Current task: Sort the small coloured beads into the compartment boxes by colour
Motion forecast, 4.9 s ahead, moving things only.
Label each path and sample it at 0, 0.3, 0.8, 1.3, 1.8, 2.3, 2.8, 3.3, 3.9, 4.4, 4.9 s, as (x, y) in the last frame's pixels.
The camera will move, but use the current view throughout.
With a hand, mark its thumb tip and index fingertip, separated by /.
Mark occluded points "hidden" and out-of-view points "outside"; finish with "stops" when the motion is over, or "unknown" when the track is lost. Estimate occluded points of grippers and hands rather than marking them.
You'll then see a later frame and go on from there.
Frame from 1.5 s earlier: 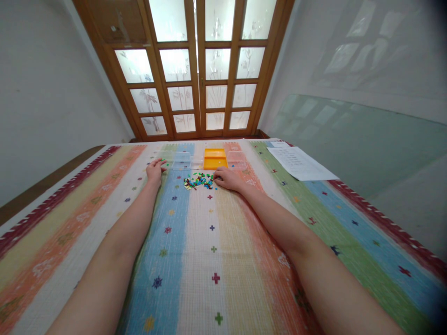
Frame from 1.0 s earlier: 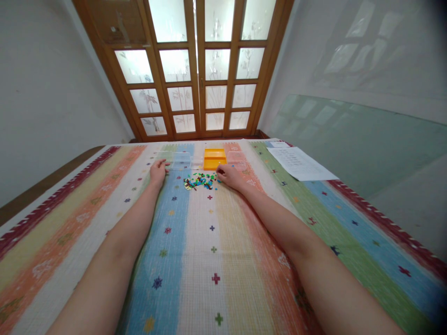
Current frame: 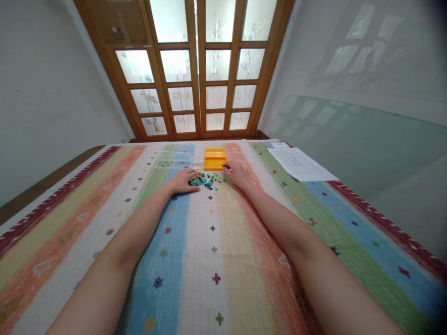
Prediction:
small blue bead: hidden hidden hidden (212, 178) (236, 162) hidden hidden hidden hidden hidden hidden
small green bead: hidden hidden hidden hidden hidden hidden hidden (211, 186) (182, 166) (172, 164) hidden
left hand: (199, 189)/(202, 174) (199, 183)/(202, 175) (195, 178)/(199, 175) (201, 183)/(203, 183) (201, 183)/(201, 185) (203, 185)/(203, 187) (210, 189)/(211, 190) (211, 189)/(211, 191) (182, 167)/(183, 167) (179, 166)/(178, 166) (180, 168)/(182, 167)
right hand: (226, 169)/(222, 168) (215, 178)/(212, 175) (211, 183)/(208, 179) (214, 180)/(212, 180) (237, 163)/(236, 164) (234, 164)/(232, 165) (231, 166)/(227, 166) (229, 167)/(226, 168) stops

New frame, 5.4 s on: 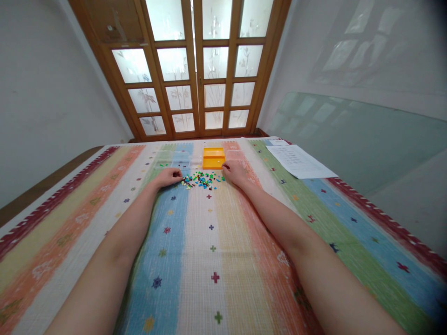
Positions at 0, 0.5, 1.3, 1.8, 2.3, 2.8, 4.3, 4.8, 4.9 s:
small dark red bead: (182, 179) (181, 169) (181, 162) hidden hidden hidden hidden hidden hidden
left hand: (183, 180)/(181, 181) (182, 172)/(181, 172) (180, 167)/(183, 161) (198, 178)/(199, 179) (196, 178)/(197, 179) (195, 173)/(197, 172) (184, 168)/(188, 167) stops
right hand: (225, 168)/(222, 169) (225, 168)/(223, 170) (221, 169)/(220, 171) (221, 170)/(220, 172) (219, 171)/(218, 173) (214, 180)/(211, 181) (214, 172)/(211, 171) stops

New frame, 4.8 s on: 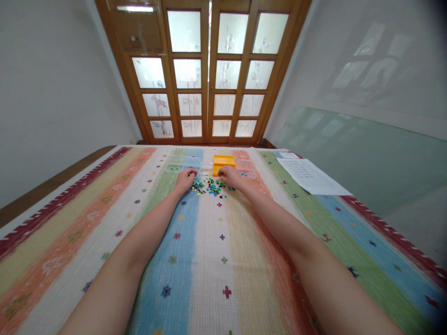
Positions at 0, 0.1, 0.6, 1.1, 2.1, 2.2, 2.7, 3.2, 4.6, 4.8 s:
small yellow bead: hidden hidden hidden (218, 181) (203, 171) hidden hidden hidden hidden hidden
small yellow bead: hidden hidden hidden hidden hidden hidden (195, 188) (196, 185) (205, 171) hidden
left hand: (193, 175)/(198, 174) (194, 175)/(198, 175) (195, 176)/(199, 176) (195, 176)/(199, 176) (190, 174)/(195, 174) (189, 174)/(194, 174) stops
right hand: (222, 177)/(219, 178) (222, 180)/(220, 181) (220, 183)/(220, 184) (222, 184)/(220, 184) (206, 174)/(204, 173) (203, 182)/(200, 182) (197, 188)/(194, 189) (198, 187)/(196, 188) (208, 174)/(204, 172) (202, 188)/(199, 190)

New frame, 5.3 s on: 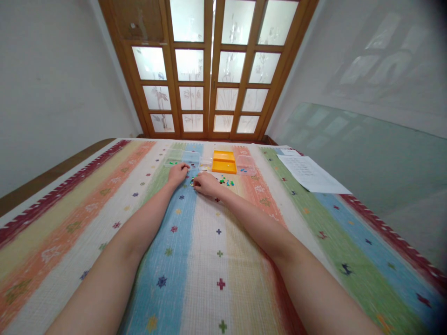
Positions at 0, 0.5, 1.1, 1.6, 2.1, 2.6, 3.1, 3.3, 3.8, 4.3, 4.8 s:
small yellow bead: (194, 185) (200, 172) (207, 165) hidden hidden hidden hidden hidden hidden hidden hidden
small green bead: hidden hidden hidden hidden (200, 176) (198, 175) (181, 162) (175, 162) hidden hidden hidden
small yellow bead: hidden hidden hidden hidden hidden hidden hidden (207, 180) (207, 175) (211, 168) hidden
left hand: (186, 169)/(190, 169) (186, 169)/(191, 169) (188, 171)/(192, 170) (196, 178)/(199, 176) (199, 178)/(200, 177) (198, 177)/(199, 176) (181, 164)/(182, 162) (174, 163)/(176, 161) (172, 163)/(174, 157) (203, 175)/(207, 175) (206, 176)/(211, 174)
right hand: (195, 187)/(195, 187) (202, 176)/(200, 176) (211, 168)/(206, 166) (209, 166)/(207, 163) (209, 167)/(206, 166) (210, 167)/(206, 169) (209, 183)/(208, 180) (209, 182)/(208, 180) (209, 179)/(209, 178) (210, 170)/(212, 170) (211, 170)/(212, 171)

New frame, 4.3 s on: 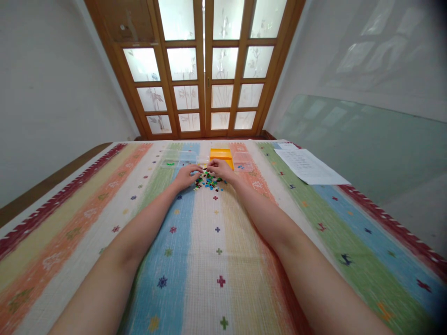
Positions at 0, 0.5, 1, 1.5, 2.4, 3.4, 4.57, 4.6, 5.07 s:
small dark red bead: hidden (203, 174) (190, 164) (190, 165) hidden hidden hidden hidden hidden
small green bead: hidden hidden hidden hidden hidden (196, 171) (169, 163) stops
small yellow bead: hidden hidden hidden hidden hidden hidden (204, 173) (204, 174) (209, 164)
left hand: (200, 174)/(205, 174) (203, 175)/(208, 172) (188, 168)/(191, 164) (189, 169)/(191, 163) (202, 177)/(207, 176) (195, 171)/(199, 171) (169, 160)/(170, 159) stops

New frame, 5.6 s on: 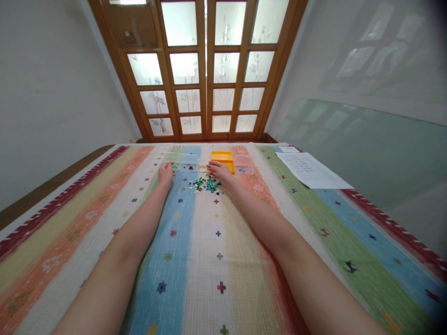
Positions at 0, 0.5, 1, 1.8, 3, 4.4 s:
small yellow bead: hidden hidden hidden hidden (202, 177) (208, 167)
left hand: (173, 163)/(175, 162) (176, 167)/(179, 165) (194, 176)/(196, 176) (196, 182)/(199, 182) (193, 178)/(196, 179) (194, 179)/(193, 180)
right hand: (209, 167)/(208, 164) (214, 164)/(213, 164) (205, 178)/(200, 178) (204, 179)/(203, 180) (205, 180)/(201, 180) (210, 169)/(207, 167)

